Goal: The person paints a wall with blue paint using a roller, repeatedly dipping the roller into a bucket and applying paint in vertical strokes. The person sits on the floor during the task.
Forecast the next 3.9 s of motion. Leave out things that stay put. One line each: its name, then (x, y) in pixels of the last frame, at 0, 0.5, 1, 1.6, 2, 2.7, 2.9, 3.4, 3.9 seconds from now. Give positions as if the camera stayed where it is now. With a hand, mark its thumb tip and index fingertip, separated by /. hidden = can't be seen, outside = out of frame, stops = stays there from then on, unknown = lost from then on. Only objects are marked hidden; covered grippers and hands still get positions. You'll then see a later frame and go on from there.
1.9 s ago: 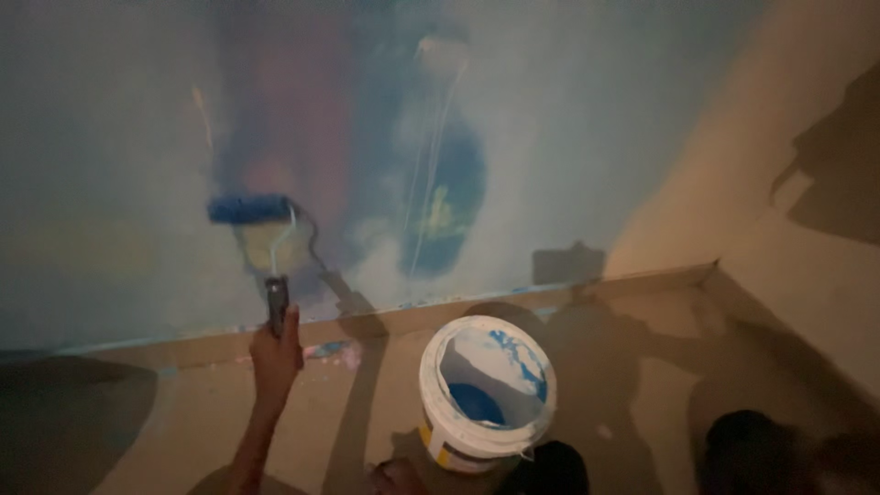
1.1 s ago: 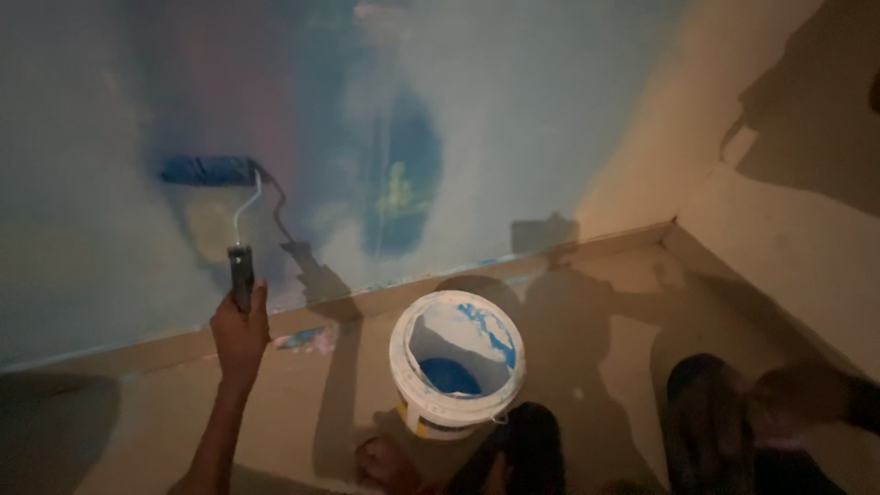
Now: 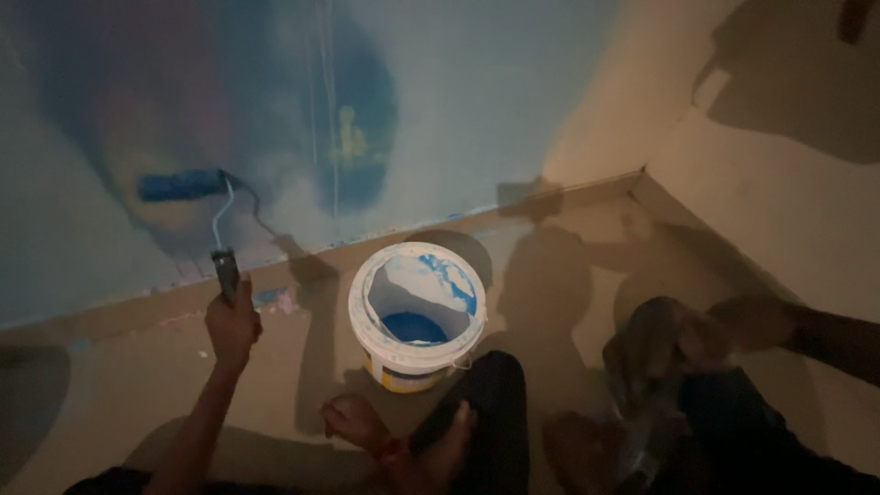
small blue paint roller with black handle: (216, 221) (187, 132) (210, 200) (194, 153) (190, 122) (203, 190) (190, 104) (204, 188) (209, 53)
left hand: (245, 276)/(248, 308) (215, 215)/(218, 244) (238, 260)/(236, 289) (214, 227)/(208, 254) (212, 202)/(205, 226) (228, 250)/(228, 274) (214, 192)/(208, 211) (229, 248)/(207, 250) (247, 138)/(221, 134)
right hand: (317, 405)/(327, 430) (309, 403)/(325, 429) (310, 408)/(323, 434) (272, 302)/(286, 306) (294, 294)/(306, 296) (296, 286)/(310, 289) stops

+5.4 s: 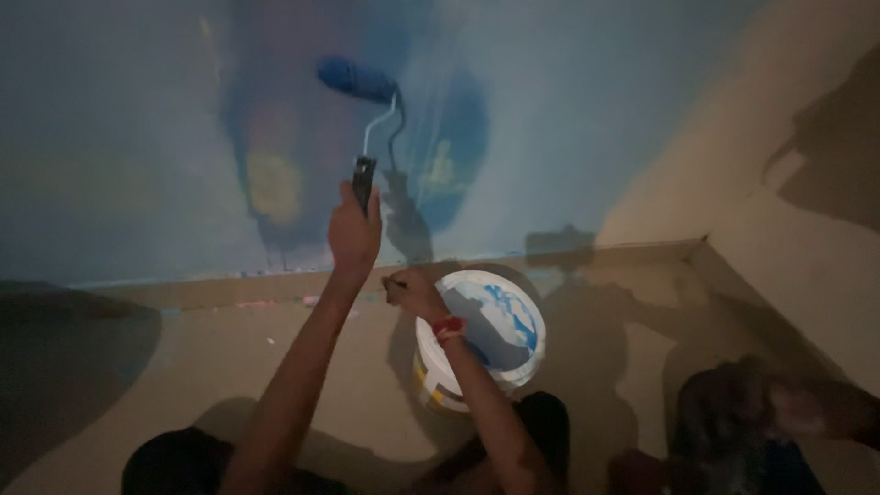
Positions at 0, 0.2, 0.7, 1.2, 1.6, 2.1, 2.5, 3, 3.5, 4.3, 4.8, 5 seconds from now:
small blue paint roller with black handle: (367, 131) (355, 152) (286, 175) (284, 245) (250, 145) (288, 226) (290, 236) (251, 177) (273, 209) (261, 186) (283, 215) (270, 187)
left hand: (374, 197)/(347, 189) (363, 214)/(338, 211) (306, 234)/(286, 235) (304, 289)/(282, 291) (284, 215)/(276, 223) (316, 278)/(308, 292) (315, 288)/(306, 300) (287, 220)/(283, 227) (297, 267)/(284, 279) (285, 222)/(280, 241) (308, 269)/(302, 281) (295, 232)/(291, 241)

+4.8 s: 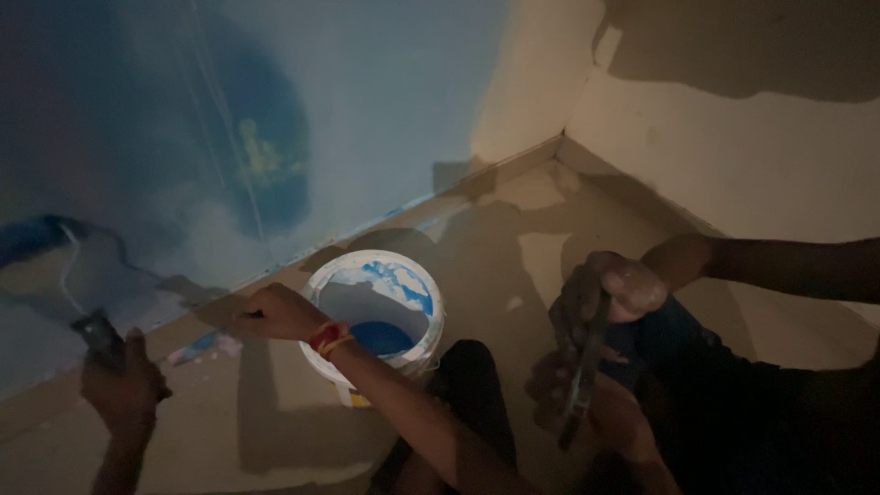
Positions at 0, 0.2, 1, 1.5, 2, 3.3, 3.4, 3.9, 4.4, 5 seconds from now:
small blue paint roller with black handle: (63, 283) (16, 258) outside (81, 348) outside (69, 266) (43, 235) (132, 309) (81, 276) (21, 227)
left hand: (135, 332)/(134, 348) (88, 298)/(89, 310) (74, 303)/(87, 317) (130, 383)/(125, 404) (47, 295)/(35, 297) (121, 327)/(108, 334) (103, 301)/(85, 305) (183, 353)/(188, 372) (145, 323)/(140, 343) (104, 308)/(108, 319)

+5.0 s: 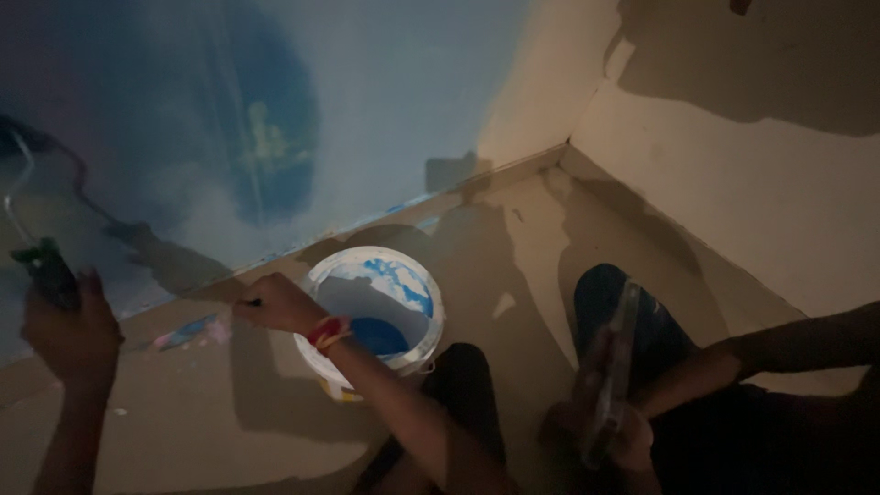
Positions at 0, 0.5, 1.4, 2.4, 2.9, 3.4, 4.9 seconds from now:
small blue paint roller with black handle: (11, 203) (21, 217) (22, 175) (53, 208) (6, 166) (84, 298) outside
left hand: (96, 292)/(99, 304) (76, 301)/(65, 310) (83, 264)/(68, 285) (125, 274)/(122, 295) (89, 245)/(83, 266) (134, 353)/(118, 373) (38, 195)/(34, 199)
right hand: (233, 308)/(244, 307) (233, 309)/(247, 310) (233, 306)/(248, 304) (238, 303)/(256, 301) (233, 305)/(259, 307) (509, 427)/(519, 426) (326, 373)/(304, 346)

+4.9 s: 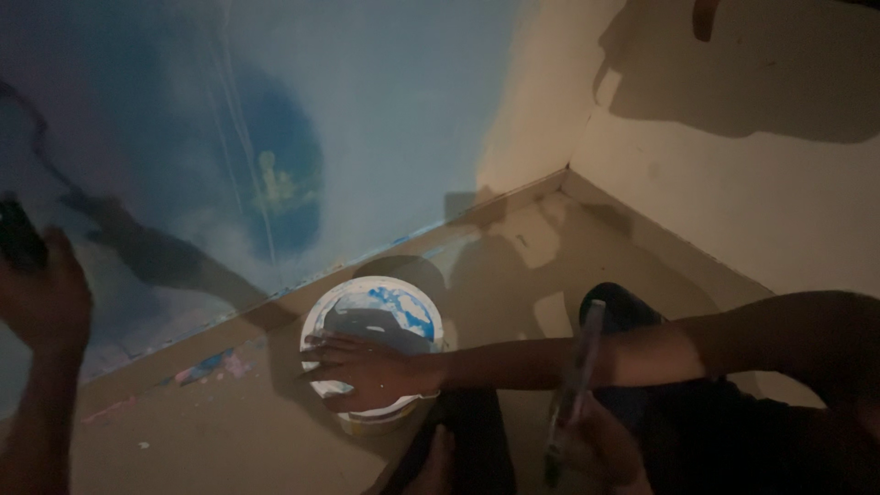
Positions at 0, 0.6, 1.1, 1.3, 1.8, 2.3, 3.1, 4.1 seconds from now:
small blue paint roller with black handle: (8, 206) outside (27, 225) (45, 256) (35, 231) (38, 229) (37, 229) (77, 275)
left hand: (52, 243)/(49, 248) (67, 253)/(70, 262) (93, 296)/(93, 305) (100, 322)/(82, 333) (93, 303)/(81, 322) (100, 301)/(88, 322) (108, 298)/(95, 312) (144, 327)/(134, 346)

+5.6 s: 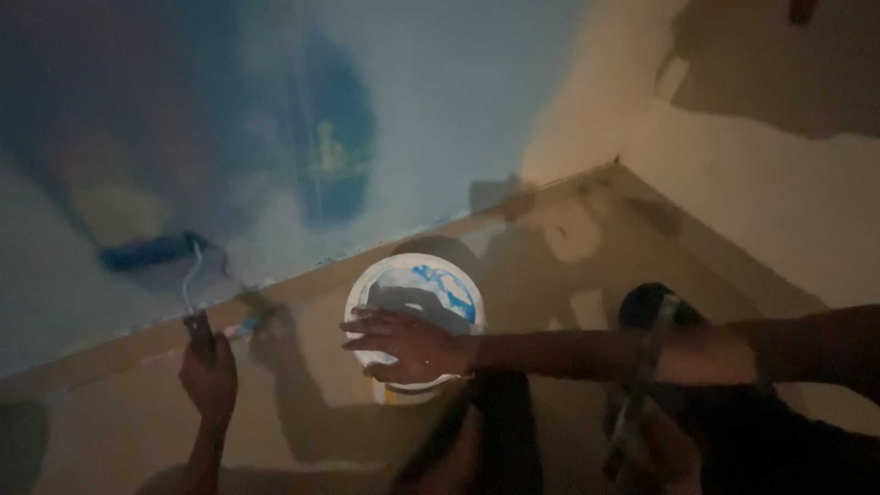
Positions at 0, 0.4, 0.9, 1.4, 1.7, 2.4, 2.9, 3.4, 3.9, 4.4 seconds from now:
small blue paint roller with black handle: (186, 283) (131, 211) (182, 279) (149, 224) (163, 218) (152, 241) (177, 277) (152, 231) (183, 290) (173, 204)
left hand: (222, 328)/(212, 338) (193, 261)/(196, 285) (223, 318)/(211, 320) (195, 275)/(181, 281) (215, 270)/(208, 278) (193, 293)/(184, 310) (205, 324)/(196, 336) (186, 287)/(180, 295) (210, 339)/(197, 349) (201, 269)/(188, 280)
right hand: (369, 374)/(348, 350) (367, 375)/(347, 348) (370, 376)/(348, 351) (361, 377)/(338, 350) (359, 372)/(336, 343) (359, 374)/(334, 343) (363, 371)/(336, 337) (356, 377)/(335, 328) (346, 387)/(331, 334) (357, 393)/(338, 363)

